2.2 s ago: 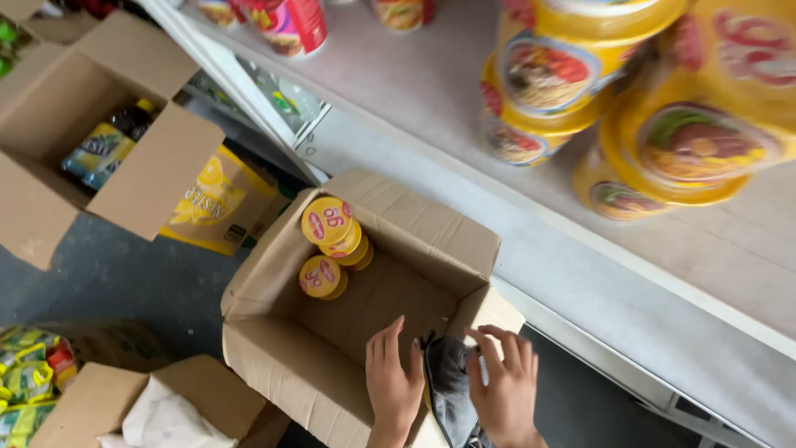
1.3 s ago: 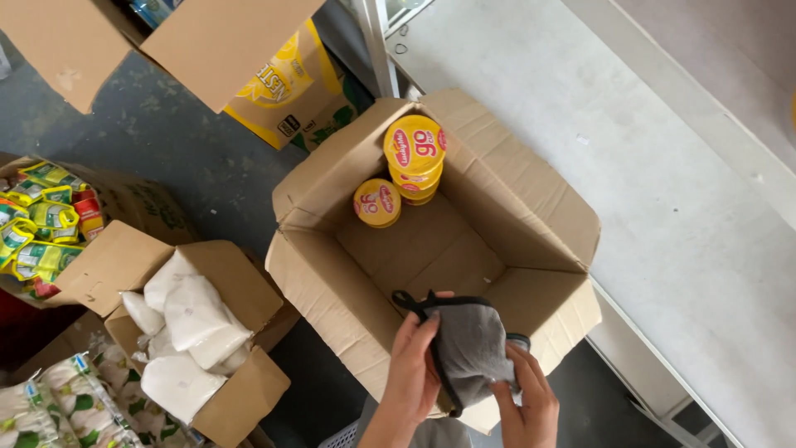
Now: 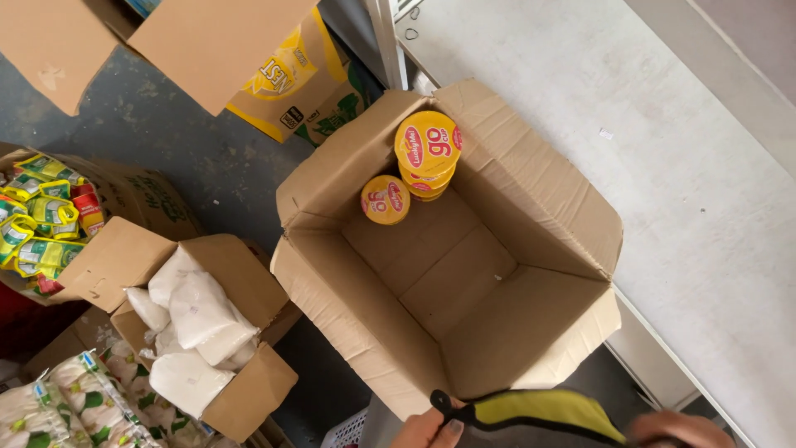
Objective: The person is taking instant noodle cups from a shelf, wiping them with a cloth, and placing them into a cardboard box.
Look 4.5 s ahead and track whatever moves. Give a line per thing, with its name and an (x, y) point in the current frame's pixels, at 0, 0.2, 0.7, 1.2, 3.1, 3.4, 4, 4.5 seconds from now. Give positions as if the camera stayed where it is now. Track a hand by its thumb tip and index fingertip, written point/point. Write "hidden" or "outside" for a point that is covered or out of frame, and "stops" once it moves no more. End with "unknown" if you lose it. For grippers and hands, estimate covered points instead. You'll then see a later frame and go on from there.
gray and yellow cloth: (535, 423) (528, 428) (509, 438) outside hidden (518, 291) (541, 315) (655, 391)
yellow noodle cup: (428, 146) (428, 146) (428, 146) (428, 146) (426, 145) (426, 149) (477, 271) (546, 282)
left hand: (455, 421)/(462, 409) (459, 412)/(456, 396) (463, 444)/(469, 425) outside/(469, 445) (442, 171)/(414, 121) (438, 173)/(403, 125) (496, 314)/(453, 262) (497, 281)/(515, 258)
right hand: (660, 441)/(643, 437) (579, 396)/(578, 391) (517, 437)/(522, 397) (525, 444)/(529, 424) unknown

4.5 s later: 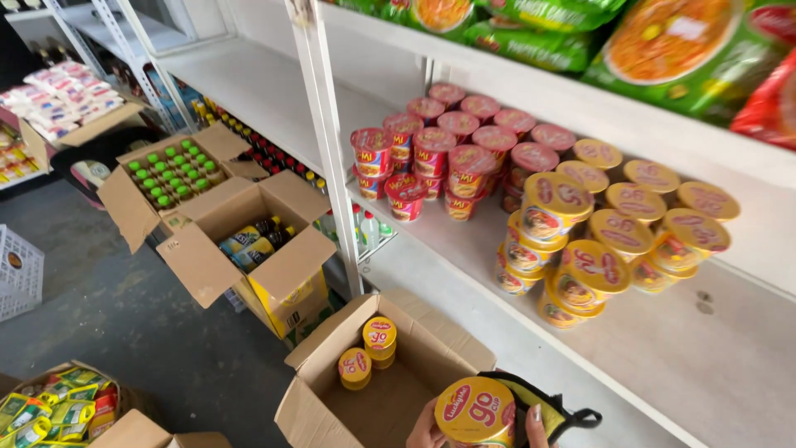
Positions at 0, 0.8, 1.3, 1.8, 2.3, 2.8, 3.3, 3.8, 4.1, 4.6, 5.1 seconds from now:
gray and yellow cloth: (495, 425) outside outside outside outside outside outside outside outside outside (482, 444)
yellow noodle cup: (475, 416) outside outside outside outside outside (491, 446) (444, 436) (428, 440) (440, 430) (482, 426)
left hand: (436, 408)/(448, 396) outside/(530, 419) outside outside outside/(483, 428) outside outside/(470, 418) outside/(428, 418) outside/(418, 423) outside/(426, 406) (440, 401)/(463, 403)

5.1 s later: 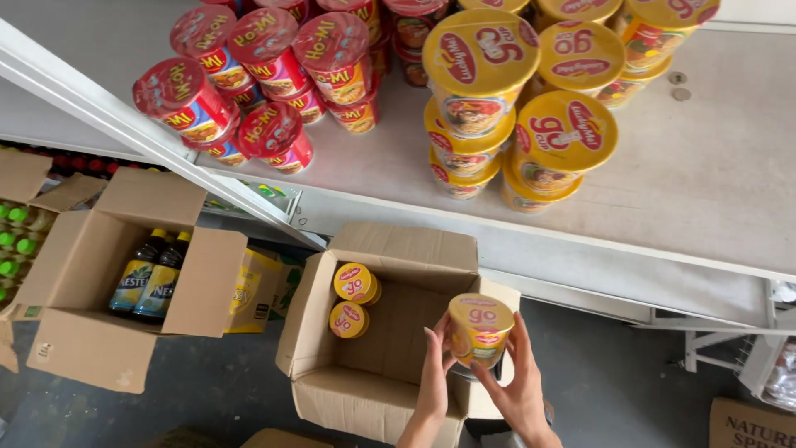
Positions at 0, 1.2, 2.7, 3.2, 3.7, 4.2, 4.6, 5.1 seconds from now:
yellow noodle cup: (479, 330) (737, 162) (660, 98) (662, 101) (658, 100) (657, 98) (640, 98) (639, 101)
left hand: (428, 336)/(451, 314) (670, 203)/(644, 163) (647, 158)/(595, 116) (652, 162)/(600, 121) (654, 166)/(599, 122) (650, 166)/(597, 125) (651, 164)/(595, 124) (631, 179)/(594, 129)
right hand: (474, 368)/(519, 315) (661, 199)/(746, 127) (629, 147)/(689, 74) (630, 149)/(690, 79) (625, 149)/(678, 83) (623, 146)/(664, 103) (626, 153)/(656, 102) outside

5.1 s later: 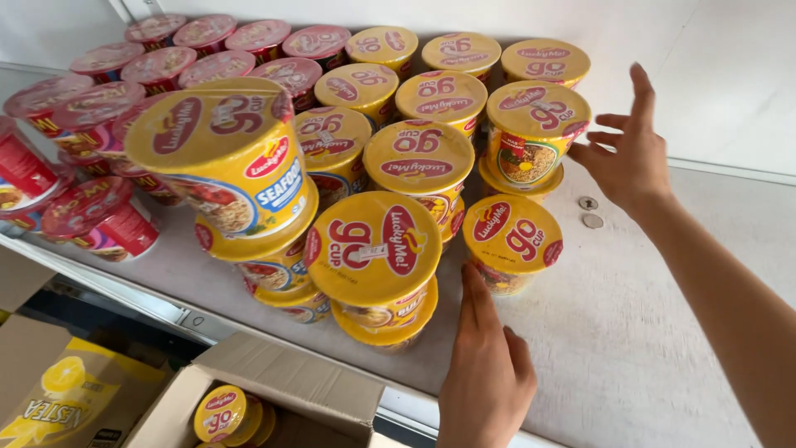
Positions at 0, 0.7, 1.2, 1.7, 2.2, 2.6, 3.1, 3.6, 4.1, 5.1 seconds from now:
yellow noodle cup: (545, 63) (549, 63) (677, 101) (655, 306) (629, 293) (394, 210) (381, 211) stops
yellow noodle cup: hidden hidden (617, 172) (589, 359) (579, 396) (579, 396) (579, 396) (632, 240) (430, 95) (439, 97)
left hand: (507, 337)/(468, 271) (500, 340)/(464, 269) (507, 330)/(456, 268) (513, 315)/(458, 269) (515, 317)/(461, 271) (523, 330)/(470, 271) (508, 324)/(461, 272) stops
right hand: (568, 150)/(629, 78) (543, 154)/(576, 90) (624, 189)/(710, 109) (635, 393)/(664, 319) (627, 367)/(683, 257) (401, 292)/(445, 184) (548, 368)/(578, 232) (621, 300)/(670, 190) (454, 146)/(479, 70) (553, 254)/(571, 190)

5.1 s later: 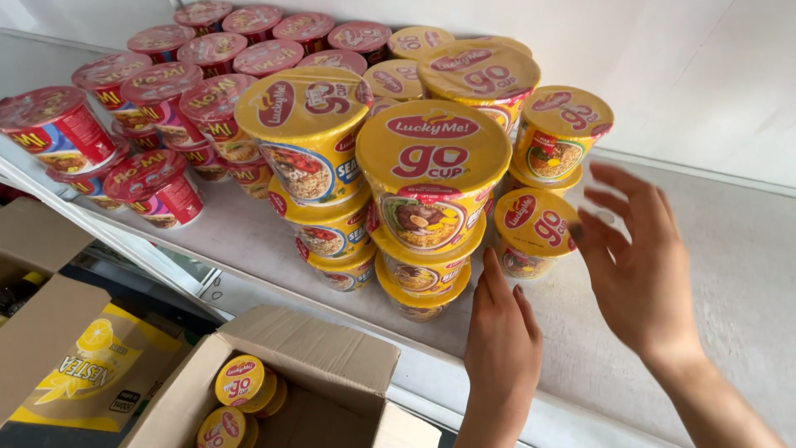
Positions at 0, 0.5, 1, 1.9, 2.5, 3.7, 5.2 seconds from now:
yellow noodle cup: (535, 231) (532, 230) (541, 220) (546, 179) hidden hidden (529, 170)
yellow noodle cup: (243, 382) (243, 382) (243, 382) (243, 382) (243, 382) (224, 365) outside
yellow noodle cup with orange label: (562, 132) (562, 132) (562, 132) (568, 100) hidden hidden (555, 87)
yellow noodle cup: (550, 183) (550, 183) (550, 183) (563, 139) hidden hidden (546, 129)
left hand: (520, 291)/(488, 250) (528, 304)/(495, 250) (529, 310)/(492, 249) (528, 307)/(495, 254) outside (273, 388)/(226, 357) outside
right hand: (571, 227)/(590, 170) (537, 273)/(548, 231) (520, 252)/(536, 198) (525, 210)/(543, 153) outside unknown

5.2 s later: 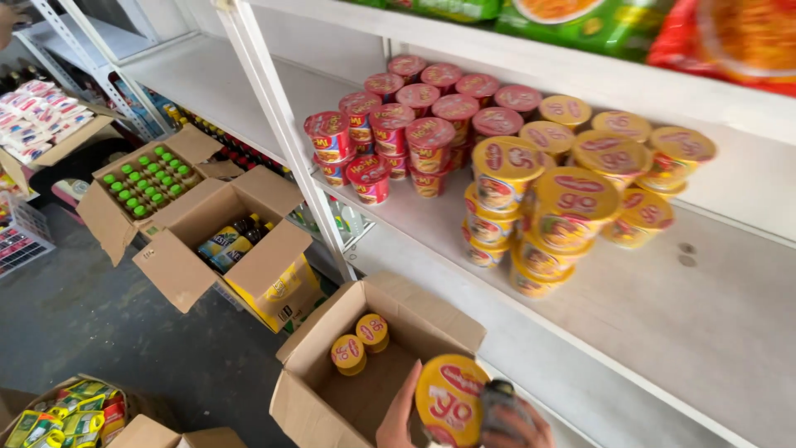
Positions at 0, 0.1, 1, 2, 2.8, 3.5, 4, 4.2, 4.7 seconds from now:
gray and yellow cloth: hidden (520, 420) hidden hidden outside (453, 420) (455, 433) stops
yellow noodle cup: (453, 401) (464, 420) outside outside outside (402, 447) (405, 420) (426, 426) outside
left hand: (449, 431)/(413, 366) (474, 445)/(423, 366) outside/(565, 429) outside outside/(507, 440) outside/(384, 444) outside/(397, 421) outside/(426, 429) (493, 438)/(512, 425)

